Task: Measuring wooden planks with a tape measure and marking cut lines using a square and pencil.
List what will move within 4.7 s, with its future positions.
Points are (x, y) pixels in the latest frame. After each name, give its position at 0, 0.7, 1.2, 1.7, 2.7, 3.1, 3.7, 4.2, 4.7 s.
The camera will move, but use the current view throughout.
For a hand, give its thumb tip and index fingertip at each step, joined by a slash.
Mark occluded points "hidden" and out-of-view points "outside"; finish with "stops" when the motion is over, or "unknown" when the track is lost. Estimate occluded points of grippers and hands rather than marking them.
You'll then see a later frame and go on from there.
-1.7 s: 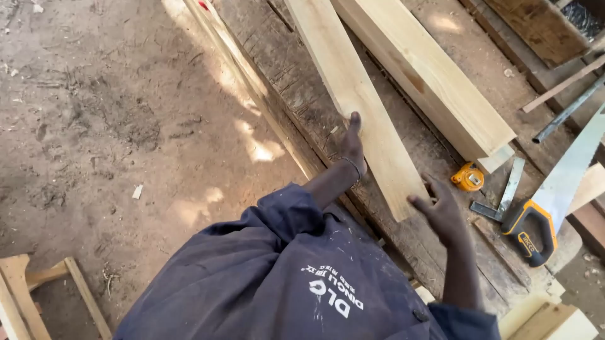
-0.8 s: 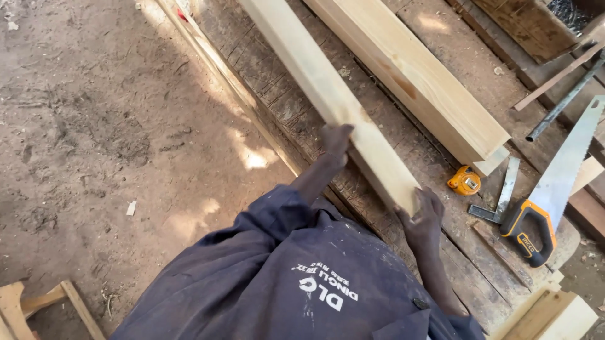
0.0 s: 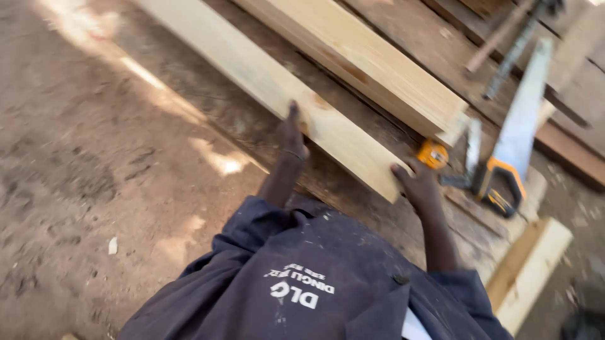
pale wooden plank with brown knot: (260, 77) (259, 57) (288, 71) stops
long pale wooden plank: (352, 52) (328, 31) (253, 75) (262, 99) (257, 119) (270, 133) (255, 125) (245, 125) (263, 125)
left hand: (298, 99)/(294, 115) (282, 82)/(283, 100) (261, 89)/(268, 110) (257, 116)/(270, 117) (265, 123)/(256, 133) (263, 127)/(266, 126) (256, 124)/(258, 120) (252, 129)/(252, 130) (296, 164)/(294, 168)
right hand: (392, 163)/(396, 160) (413, 127)/(436, 73) (356, 208)/(371, 155) (372, 218)/(387, 197) (386, 210)/(382, 200) (396, 214)/(386, 213) (389, 215)/(381, 210) (374, 224)/(372, 222) (420, 246)/(416, 246)

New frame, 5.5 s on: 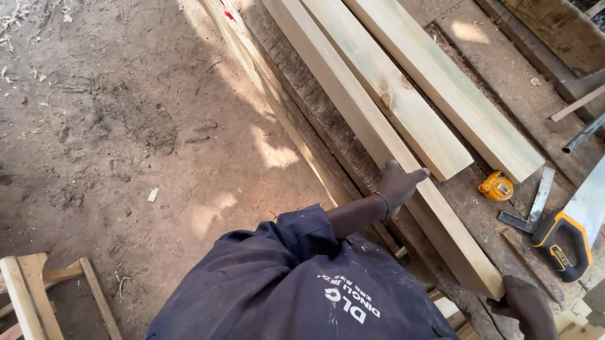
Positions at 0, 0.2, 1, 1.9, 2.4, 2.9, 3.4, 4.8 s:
long pale wooden plank: (367, 127) (365, 126) (318, 131) (338, 138) stops
metal try square: (537, 205) (537, 205) (537, 205) (537, 205) (530, 219) (570, 281) outside outside
left hand: (429, 169)/(400, 164) (419, 173)/(392, 164) (342, 134)/(327, 133) (459, 224)/(433, 221) (506, 214)/(513, 217) (508, 283)/(525, 285) outside outside
right hand: (494, 300)/(502, 295) (499, 275)/(493, 283) (471, 288)/(460, 292) (586, 331)/(576, 334) unknown

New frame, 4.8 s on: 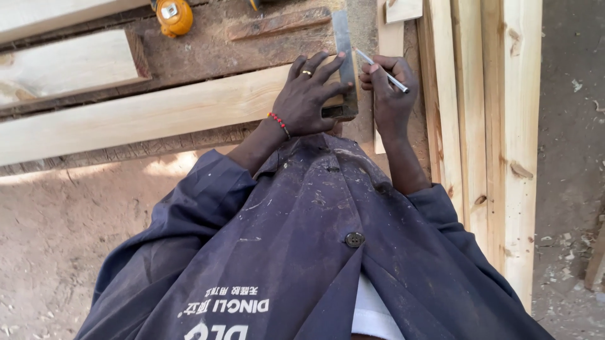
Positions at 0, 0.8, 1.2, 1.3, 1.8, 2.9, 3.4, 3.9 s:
long pale wooden plank: (161, 111) (161, 111) (161, 111) (139, 118) (132, 124) (166, 111) (181, 110) (181, 110)
metal try square: (345, 66) (345, 60) (360, 70) (384, 68) (380, 60) (346, 33) (348, 52) (346, 54)
thin white pencil: (381, 71) (387, 116) (375, 139) (396, 123) (387, 107) (387, 75) (423, 99) (399, 92)
left hand: (334, 120)/(350, 87) (337, 118)/(348, 87) (354, 111)/(348, 64) (355, 108)/(346, 65) (346, 85)/(341, 72) (340, 102)/(349, 69) (338, 97)/(350, 72) (337, 99)/(349, 72)
right hand: (376, 64)/(373, 63) (379, 112)/(371, 118) (375, 96)/(370, 109) (390, 94)/(384, 103) (384, 80)/(383, 80) (361, 65)/(359, 85) (455, 86)/(409, 94) (407, 84)/(393, 83)

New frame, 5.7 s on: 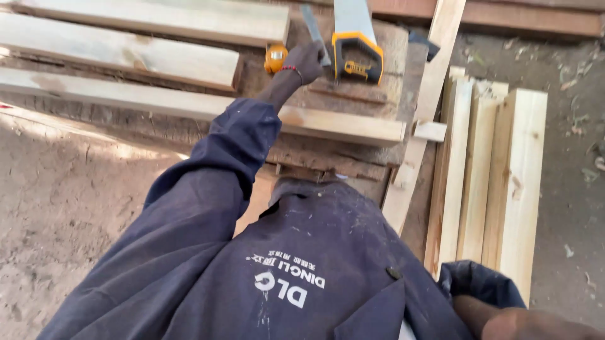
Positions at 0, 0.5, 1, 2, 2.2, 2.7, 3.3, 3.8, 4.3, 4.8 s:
long pale wooden plank: (180, 104) (180, 104) (183, 101) (191, 85) (217, 89) (256, 90) (251, 90) (254, 93) (255, 88) (252, 87)
metal try square: (315, 36) (316, 55) stops
hand saw with orange and black handle: (354, 33) (354, 33) (354, 33) (383, 21) (455, 24) (498, 126) (423, 181) (427, 202) (424, 193) (427, 170)
left hand: (320, 62)/(320, 59) (241, 69)/(225, 61) (202, 90)/(158, 104) (225, 76)/(178, 91) (217, 74)/(173, 89) (399, 101)/(380, 80) (420, 100)/(393, 89) (418, 100)/(395, 87) (417, 96)/(394, 89) (418, 94)/(392, 92)

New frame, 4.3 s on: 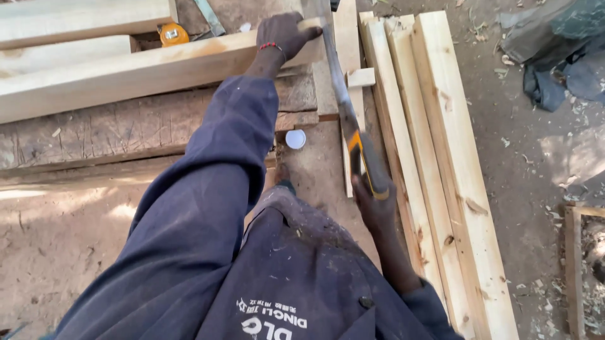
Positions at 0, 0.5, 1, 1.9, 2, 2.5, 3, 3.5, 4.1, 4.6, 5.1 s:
long pale wooden plank: (161, 72) (157, 71) (149, 73) (151, 60) (149, 83) (159, 69) (154, 59) (154, 78) (143, 72) (152, 69) (155, 58)
hand saw with orange and black handle: (344, 102) (340, 81) (328, 65) (335, 58) (348, 133) (340, 88) (332, 41) (325, 24) (320, 6) (339, 96) (334, 42)
left hand: (321, 31)/(299, 32) (321, 29)/(298, 36) (314, 37)/(294, 30) (282, 62)/(270, 40) (282, 62)/(269, 40) (282, 62)/(270, 36) (282, 59)/(270, 33) (282, 63)/(269, 37) (280, 65)/(267, 43) (281, 58)/(263, 38) (283, 60)/(269, 39)
right hand: (354, 178)/(357, 193) (345, 148)/(351, 163) (335, 118)/(339, 120) (346, 132)/(351, 144) (363, 196)/(367, 196) (346, 148)/(355, 160) (340, 108)/(347, 125) (330, 71)/(339, 96) (323, 71)/(330, 77) (348, 159)/(352, 171) (342, 115)/(347, 123)

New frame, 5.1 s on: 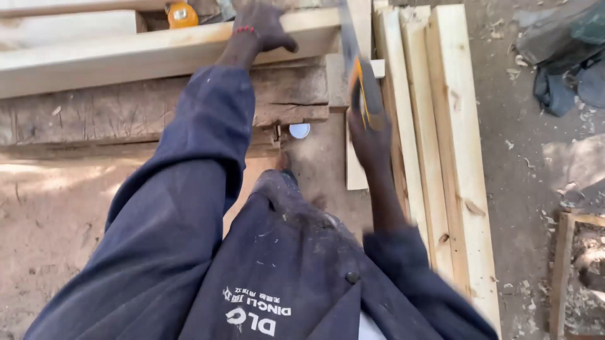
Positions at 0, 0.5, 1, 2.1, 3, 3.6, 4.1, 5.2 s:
long pale wooden plank: (165, 53) (158, 79) (162, 70) (160, 65) (156, 59) (157, 57) (158, 72) (166, 59)
hand saw with orange and black handle: (353, 52) (340, 38) (353, 32) (353, 39) (357, 125) (357, 120) (351, 113) (348, 64)
right hand: (354, 125)/(359, 134) (341, 86)/(346, 77) (341, 81)/(345, 95) (345, 83)/(352, 77) (362, 203)/(364, 212) (359, 199)/(366, 209) (364, 176)/(362, 166) (350, 132)/(356, 126)

